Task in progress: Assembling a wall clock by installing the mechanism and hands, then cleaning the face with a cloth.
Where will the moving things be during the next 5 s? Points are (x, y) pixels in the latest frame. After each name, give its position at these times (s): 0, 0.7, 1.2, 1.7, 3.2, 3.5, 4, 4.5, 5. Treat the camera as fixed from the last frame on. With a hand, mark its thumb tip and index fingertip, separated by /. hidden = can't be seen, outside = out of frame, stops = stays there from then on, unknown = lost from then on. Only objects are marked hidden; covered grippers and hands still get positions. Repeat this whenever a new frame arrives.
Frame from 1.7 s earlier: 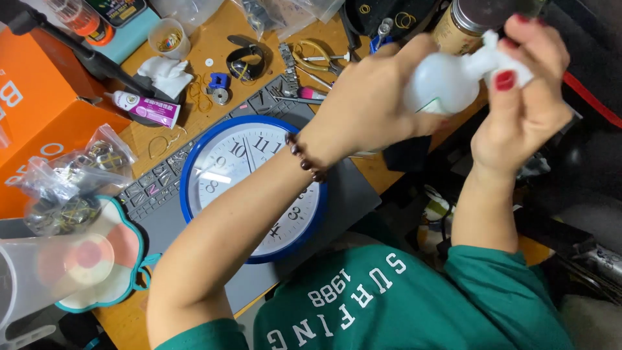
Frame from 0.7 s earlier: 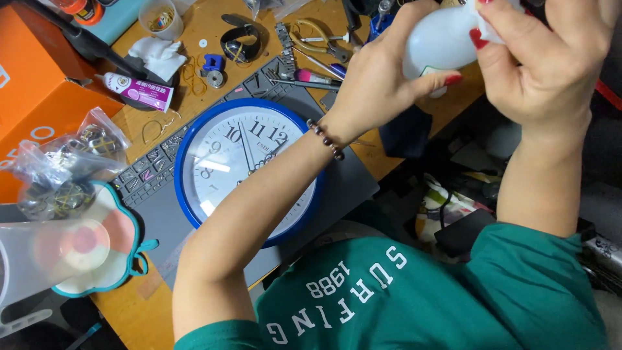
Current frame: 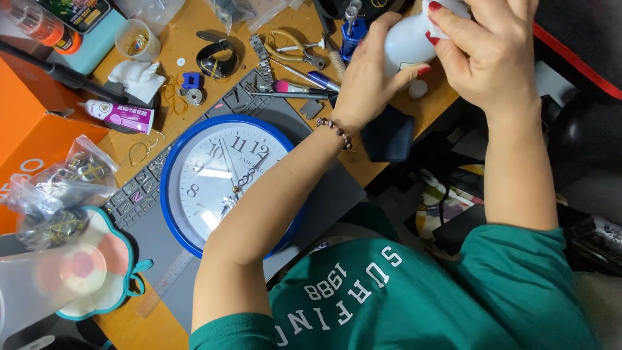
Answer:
white cotton pad: (438, 19) outside (524, 14) outside outside outside outside outside outside
left hand: (429, 72)/(394, 18) (423, 100)/(422, 91) (444, 15)/outside (443, 20)/outside (445, 24)/outside (447, 26)/outside (440, 32)/outside (429, 29)/outside (440, 30)/(419, 2)
right hand: (446, 22)/(433, 13) outside/(509, 9) outside outside outside outside outside outside outside

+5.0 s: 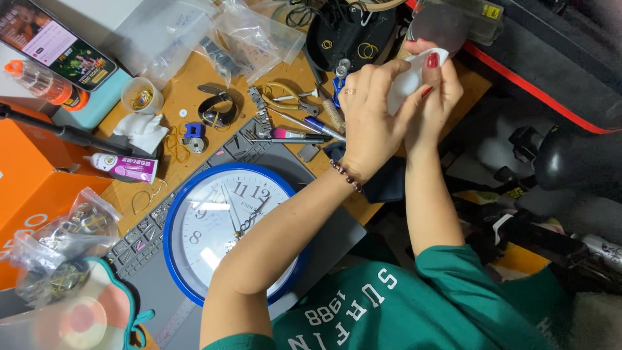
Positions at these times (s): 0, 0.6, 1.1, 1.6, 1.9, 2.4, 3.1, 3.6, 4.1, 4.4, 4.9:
white cotton pad: (425, 64) (425, 70) (425, 70) (431, 65) (429, 65) (430, 66) (429, 68) (429, 61) (321, 145) (233, 167) (196, 217)
left hand: (426, 93)/(406, 70) (417, 96)/(409, 68) (417, 99)/(412, 75) (412, 104)/(403, 53) (417, 97)/(377, 36) (426, 96)/(411, 55) (437, 90)/(411, 40) (416, 95)/(392, 35) (67, 290)/(127, 239) (81, 294)/(115, 252) (102, 310)/(107, 267)
right hand: (433, 61)/(416, 49) (441, 67)/(421, 54) (440, 68)/(422, 54) (441, 66)/(422, 51) (443, 66)/(426, 51) (446, 66)/(427, 53) (448, 68)/(426, 52) (445, 62)/(427, 47) (328, 144)/(323, 135) (228, 159)/(232, 165) (200, 238)/(191, 235)

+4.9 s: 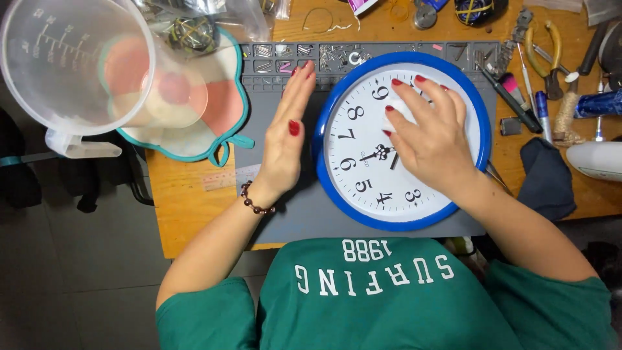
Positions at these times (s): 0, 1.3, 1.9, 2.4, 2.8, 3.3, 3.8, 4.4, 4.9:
white cotton pad: (415, 103) (429, 101) (458, 108) (470, 113) (400, 158) (394, 82) (362, 177) (365, 130) (470, 88)
left hand: (299, 123)/(314, 78) (343, 132)/(335, 88) (337, 122)/(333, 84) (338, 120)/(334, 82) (339, 121)/(333, 83) (323, 112)/(324, 87) (322, 115)/(323, 89) (323, 115)/(324, 88) (326, 112)/(327, 85)
right hand: (390, 125)/(390, 116) (421, 117)/(413, 106) (443, 127)/(439, 100) (456, 134)/(449, 113) (400, 178)/(390, 159) (384, 102)/(380, 87) (360, 201)/(347, 183) (363, 178)/(350, 124) (438, 129)/(458, 80)

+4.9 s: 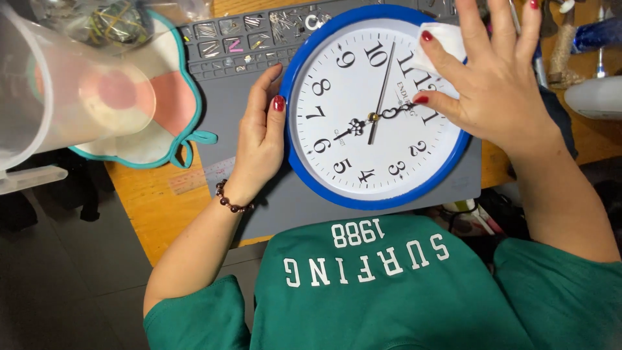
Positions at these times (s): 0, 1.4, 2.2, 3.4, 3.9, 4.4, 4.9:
white cotton pad: (439, 47) (416, 166) (391, 101) (349, 45) (470, 93) (384, 199) (315, 119)
left hand: (279, 101)/(277, 68) (281, 101)/(277, 67) (281, 102)/(277, 67) (276, 103)/(275, 67) (279, 102)/(272, 64) (275, 107)/(270, 69) (266, 105)/(266, 70)
right hand: (408, 101)/(426, 39) (404, 233)/(400, 159) (378, 164)/(369, 89) (344, 101)/(327, 37) (448, 144)/(458, 89) (390, 257)/(368, 198) (328, 171)/(294, 118)

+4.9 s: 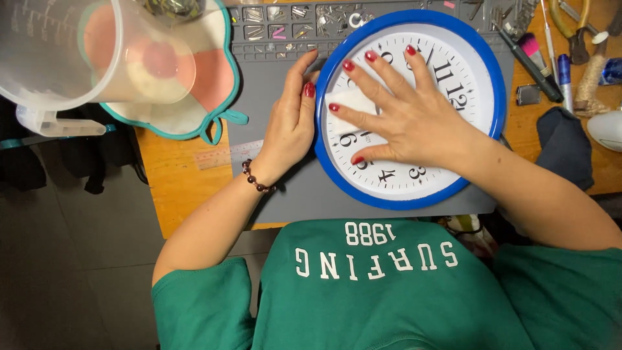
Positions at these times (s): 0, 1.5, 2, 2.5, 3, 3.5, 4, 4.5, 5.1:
white cotton pad: (352, 109) (410, 165) (447, 149) (387, 78) (472, 99) (457, 131) (584, 42) outside hidden
dark navy cloth: (565, 147) (565, 147) (565, 147) (565, 147) (565, 147) (565, 147) (565, 147) (565, 147) (589, 143)
left hand: (310, 88)/(314, 55) (314, 84)/(318, 51) (315, 83)/(317, 49) (317, 85)/(319, 50) (318, 82)/(320, 49) (320, 83)/(321, 49) (323, 85)/(327, 51) (326, 83)/(326, 50) (333, 82)/(327, 51)
right hand: (355, 161)/(332, 105) (397, 222)/(392, 159) (422, 209)/(428, 142) (373, 133)/(359, 69) (452, 117)/(446, 106) (446, 154)/(444, 146) (597, 30)/(597, 26) unknown

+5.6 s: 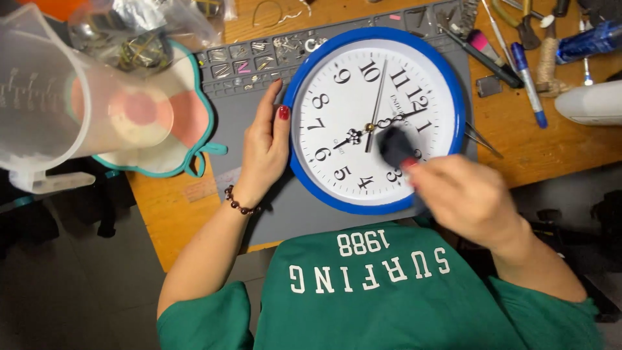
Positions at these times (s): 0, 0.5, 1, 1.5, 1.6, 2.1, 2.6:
dark navy cloth: (397, 149) (293, 120) (389, 37) (352, 173) (328, 180) (300, 102) (399, 82)
right hand: (417, 174)/(423, 171) (308, 135)/(308, 133) (400, 55)/(399, 57) (367, 189)/(359, 188) (342, 197)/(341, 195) (309, 113)/(314, 116) (395, 109)/(398, 110)

